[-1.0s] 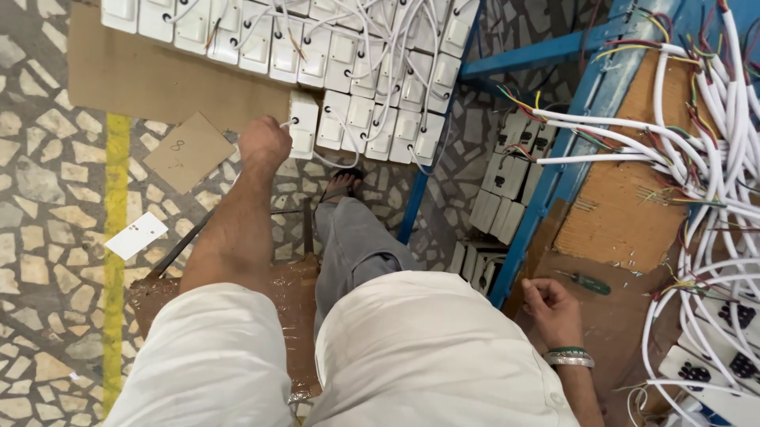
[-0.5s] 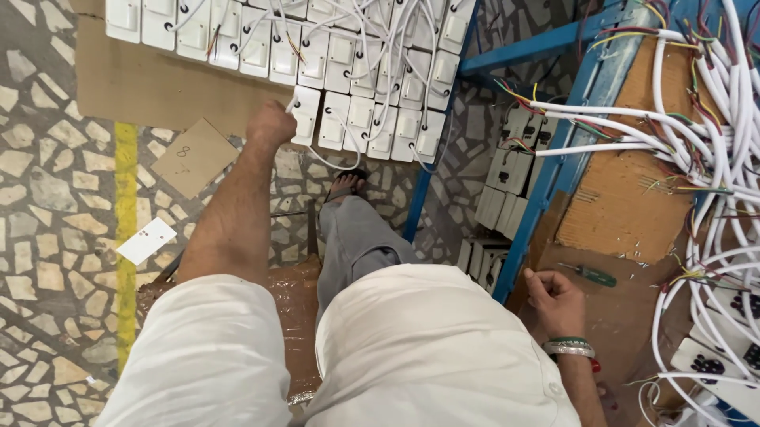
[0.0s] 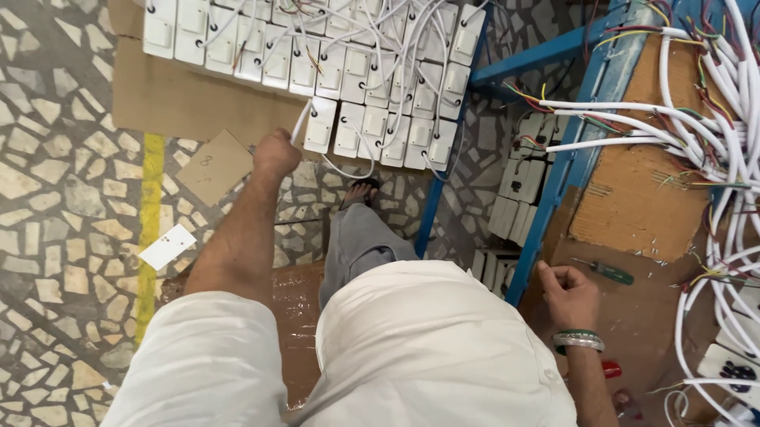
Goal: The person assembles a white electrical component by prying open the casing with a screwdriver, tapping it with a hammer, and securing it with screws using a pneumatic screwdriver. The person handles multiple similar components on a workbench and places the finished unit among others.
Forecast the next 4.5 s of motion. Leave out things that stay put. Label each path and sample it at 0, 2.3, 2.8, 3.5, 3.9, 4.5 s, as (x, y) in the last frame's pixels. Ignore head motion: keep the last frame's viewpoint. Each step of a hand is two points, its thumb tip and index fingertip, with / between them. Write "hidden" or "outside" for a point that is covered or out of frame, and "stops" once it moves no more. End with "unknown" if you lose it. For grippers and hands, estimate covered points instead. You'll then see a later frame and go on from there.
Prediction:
red-tipped hammer: hidden hidden hidden (518, 343) (518, 343) (512, 322)
left hand: (290, 152)/(286, 142) outside outside unknown

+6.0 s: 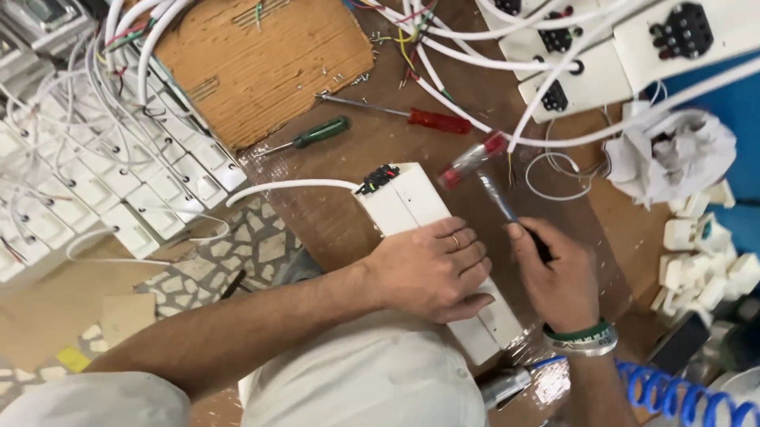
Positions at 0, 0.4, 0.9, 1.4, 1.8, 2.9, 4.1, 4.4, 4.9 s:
white casing unit with cable: (437, 263) (420, 260) (408, 250) (411, 250) (413, 248) (471, 247) (471, 238) (474, 234) (472, 250)
red-tipped hammer: (505, 208) (504, 124) (490, 107) (493, 109) (495, 118) (457, 351) (526, 339) (510, 347) (495, 291)
left hand: (487, 296)/(478, 261) (476, 290)/(460, 257) (467, 278)/(453, 254) (470, 276)/(452, 251) (471, 273)/(456, 248) (504, 257)/(502, 244) (531, 290)/(528, 271) (530, 288)/(529, 271) (527, 295)/(527, 279)
right hand: (514, 234)/(514, 225) (516, 134)/(543, 116) (490, 94)/(504, 77) (500, 94)/(514, 77) (507, 94)/(514, 86) (491, 355)/(471, 379) (565, 343)/(566, 369) (550, 349)/(558, 374) (521, 322)/(528, 321)

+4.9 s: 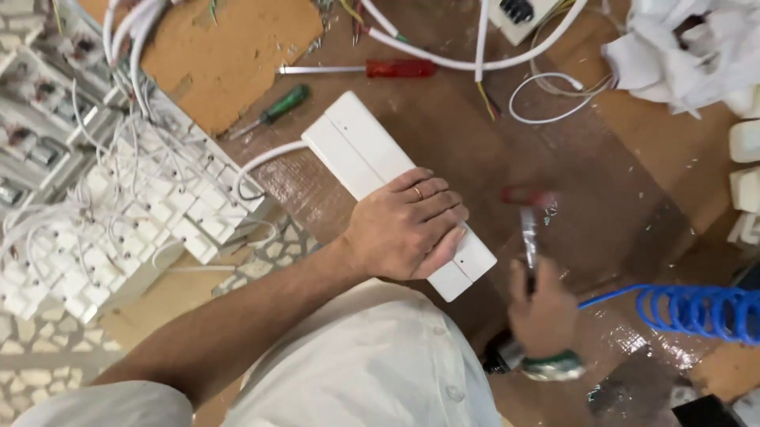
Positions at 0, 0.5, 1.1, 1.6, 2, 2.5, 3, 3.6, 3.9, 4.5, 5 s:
white casing unit with cable: (398, 196) (385, 201) (382, 207) (382, 207) (385, 178) (378, 182) (369, 180) (384, 190) (391, 202) (385, 196) (390, 192)
red-tipped hammer: (530, 247) (490, 216) (496, 241) (508, 240) (532, 256) (390, 25) (336, 34) outside (506, 144) (436, 224) (443, 221)
green-handled screwdriver: (277, 110) (277, 110) (261, 91) (307, 65) (296, 137) (317, 122) (314, 126) (317, 132) (299, 113) (349, 110) (354, 111)
left hand: (459, 229)/(461, 212) (384, 196)/(404, 171) (252, 102)/(258, 86) (316, 84)/(315, 76) (326, 136)/(315, 103) (337, 132)/(303, 94) (329, 131)/(291, 99) (334, 140)/(299, 110) (303, 99)/(304, 97) (343, 114)/(357, 118) (342, 118)/(356, 113)
right hand: (517, 268)/(527, 265) (487, 281)/(494, 271) (482, 273)/(497, 259) (492, 270)/(507, 255) (508, 260)/(491, 273) (405, 39)/(441, 33) (342, 24)/outside outside (439, 205)/(481, 183) (385, 253)/(431, 242) (389, 252)/(434, 261)

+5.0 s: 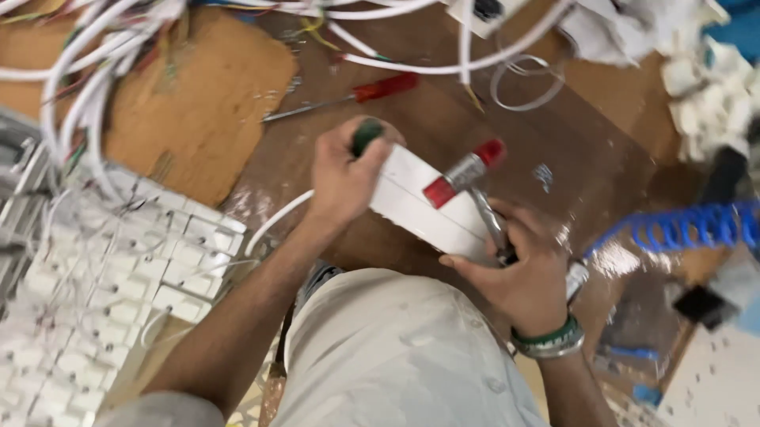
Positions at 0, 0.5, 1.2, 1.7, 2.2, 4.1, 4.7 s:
white casing unit with cable: (433, 208) (440, 217) (464, 224) (446, 227) (457, 236) (460, 242) (460, 242)
red-tipped hammer: (492, 223) (556, 309) (571, 299) (495, 242) (491, 242) (590, 223) (535, 275)
green-handled screwdriver: (366, 136) (347, 139) (377, 135) (358, 147) (417, 138) (442, 173) (403, 120)
left hand: (379, 150)/(390, 143) (371, 141)/(381, 148) (394, 146)/(408, 150) (357, 98)/(381, 140) (457, 139)/(414, 176) (463, 199)/(443, 208) (437, 115)/(404, 161)
right hand: (448, 261)/(493, 260) (536, 313)/(519, 333) (514, 298)/(547, 294) (455, 278)/(502, 226) (453, 282)/(499, 224) (587, 225)/(593, 212) (503, 286)/(534, 274)

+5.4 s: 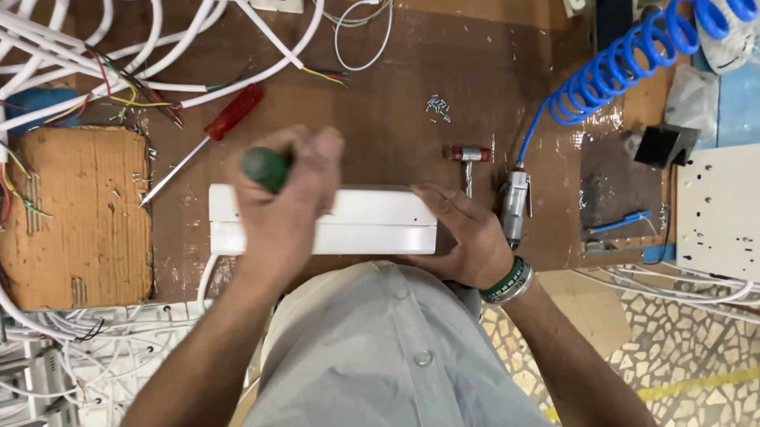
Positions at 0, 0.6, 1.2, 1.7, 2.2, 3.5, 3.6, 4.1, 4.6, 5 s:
white casing unit with cable: (323, 221) (322, 217) (316, 208) (316, 208) (316, 208) (328, 213) (329, 224) (327, 236) (329, 245) (331, 243)
red-tipped hammer: (469, 184) (469, 184) (468, 188) (587, 219) (712, 408) (464, 215) stops
green-handled screwdriver: (266, 168) (405, 192) (429, 189) (433, 167) (442, 188) (141, 191) (167, 175) (175, 187) stops
left hand: (328, 162)/(314, 189) (455, 179)/(413, 218) (468, 175)/(428, 211) (463, 172)/(432, 195) (466, 194)/(438, 210) (154, 208)/(152, 191) (176, 197)/(164, 167) (193, 209)/(219, 179) (201, 234)/(237, 221) (195, 230)/(225, 239)
right hand: (405, 251)/(418, 187) (399, 250)/(421, 195) (460, 220)/(477, 199) (611, 290)/(580, 258) (714, 321)/(681, 260) (405, 256)/(419, 186) (404, 267)/(423, 199) (397, 275)/(428, 208) (403, 280)/(440, 218) (398, 279)/(438, 220)

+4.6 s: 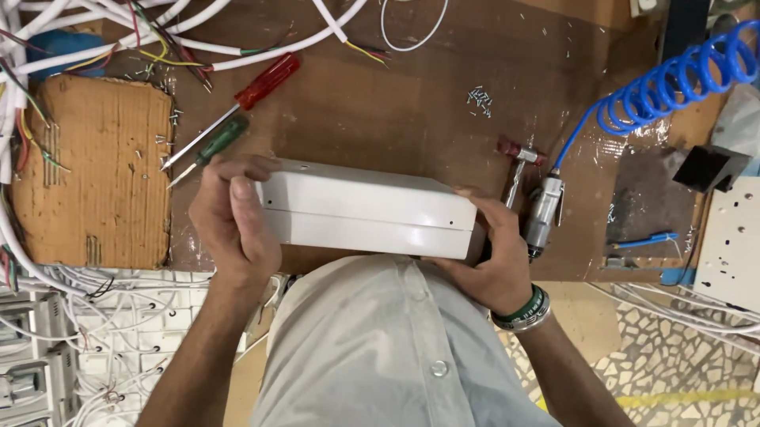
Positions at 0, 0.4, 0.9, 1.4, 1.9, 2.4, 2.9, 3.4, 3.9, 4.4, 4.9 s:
white casing unit with cable: (362, 213) (362, 212) (342, 204) (331, 206) stops
silver pneumatic screwdriver with blue coiled hose: (543, 215) (543, 215) (521, 206) (550, 220) (649, 283) (685, 297) (709, 209) (689, 165) (675, 243) (609, 274) (259, 269)
small metal screw: hidden hidden hidden hidden hidden hidden hidden hidden (492, 60) (377, 279) (279, 254)
left hand: (238, 187)/(271, 178) (231, 182)/(257, 196) (204, 164)/(230, 173) (104, 169)/(112, 161) (124, 138)/(122, 124) (440, 95)/(455, 85) (469, 102)/(470, 101) (480, 100)/(475, 85) (489, 66)/(491, 60) (366, 298)/(370, 275) (268, 271)/(279, 254)
right hand: (428, 258)/(475, 199) (424, 257)/(474, 200) (502, 220)/(543, 197) (547, 218)/(533, 198) (658, 299)/(612, 252) (661, 294)/(632, 259) (663, 215)/(642, 197) (648, 176)/(634, 148) (644, 231)/(636, 213) (584, 284)/(642, 210) (292, 237)/(257, 154)

